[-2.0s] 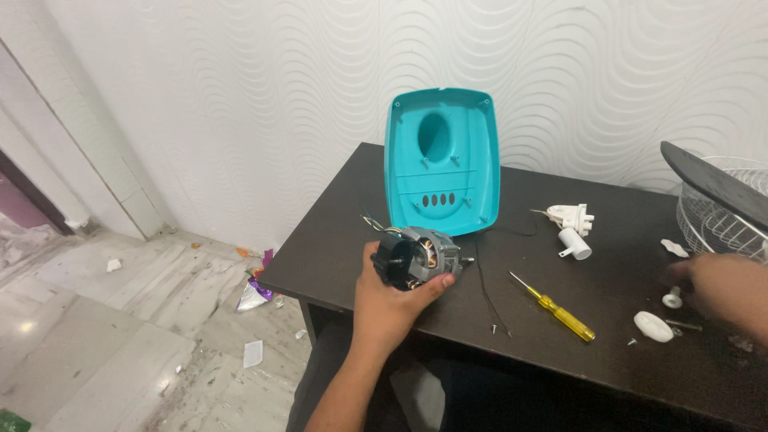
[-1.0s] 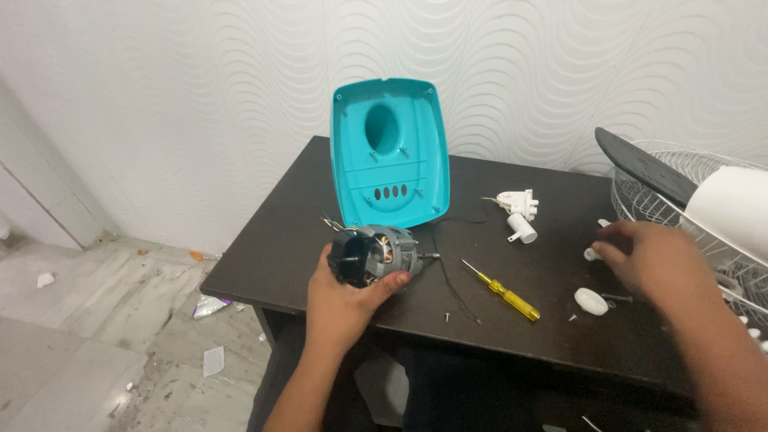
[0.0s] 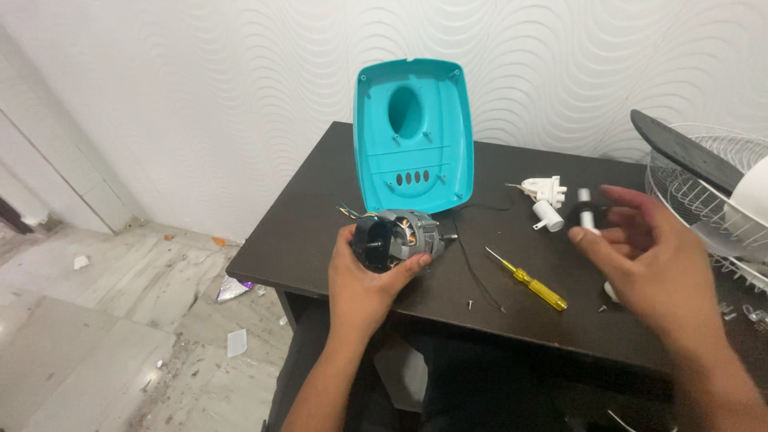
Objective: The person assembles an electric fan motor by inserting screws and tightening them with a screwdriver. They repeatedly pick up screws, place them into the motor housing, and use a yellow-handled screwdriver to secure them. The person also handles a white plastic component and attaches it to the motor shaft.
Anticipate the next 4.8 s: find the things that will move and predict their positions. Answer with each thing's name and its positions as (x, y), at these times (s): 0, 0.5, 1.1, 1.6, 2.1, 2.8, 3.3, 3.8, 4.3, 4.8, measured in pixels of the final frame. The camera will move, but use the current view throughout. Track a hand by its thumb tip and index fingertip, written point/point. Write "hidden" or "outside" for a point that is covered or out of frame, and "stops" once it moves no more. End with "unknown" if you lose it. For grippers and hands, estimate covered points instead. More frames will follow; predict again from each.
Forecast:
white oscillation knob with black cover: (587, 217) (425, 271) (401, 261) (386, 255) (396, 254) (397, 248) (395, 254) (397, 259) stops
left hand: (426, 258)/(378, 230) (417, 260)/(371, 227) (420, 262)/(368, 228) (417, 264)/(371, 226) (416, 260)/(371, 226) (416, 256)/(377, 231) (416, 261)/(374, 232) (416, 264)/(361, 223) (411, 260)/(375, 228) (412, 260)/(369, 230)
right hand: (577, 242)/(609, 207) (459, 302)/(430, 254) (422, 286)/(402, 242) (415, 268)/(399, 244) (418, 278)/(417, 243) (405, 260)/(405, 235) (412, 257)/(400, 252) (422, 264)/(404, 260) (402, 259)/(414, 260) (406, 262)/(418, 277)

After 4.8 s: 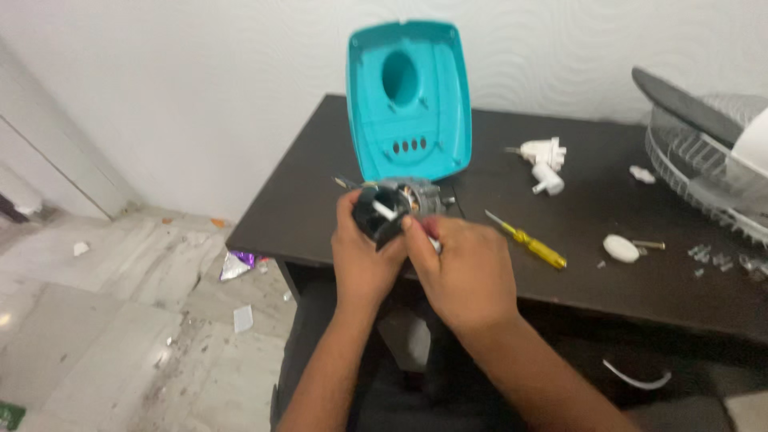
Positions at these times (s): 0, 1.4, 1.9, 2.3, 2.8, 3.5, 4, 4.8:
white oscillation knob with black cover: (397, 223) (388, 245) (395, 244) (392, 237) (387, 242) (389, 245) (401, 244) (379, 257)
left hand: (415, 224)/(371, 195) (390, 246)/(361, 201) (379, 256)/(358, 202) (375, 255)/(363, 202) (372, 247)/(367, 206) (378, 267)/(371, 268) (368, 277)/(371, 266) (366, 252)/(362, 215)
right hand: (408, 224)/(421, 239) (389, 249)/(400, 239) (398, 242)/(395, 260) (394, 244)/(397, 260) (378, 247)/(396, 249) (388, 256)/(401, 236) (376, 253)/(403, 239) (394, 260)/(398, 250)

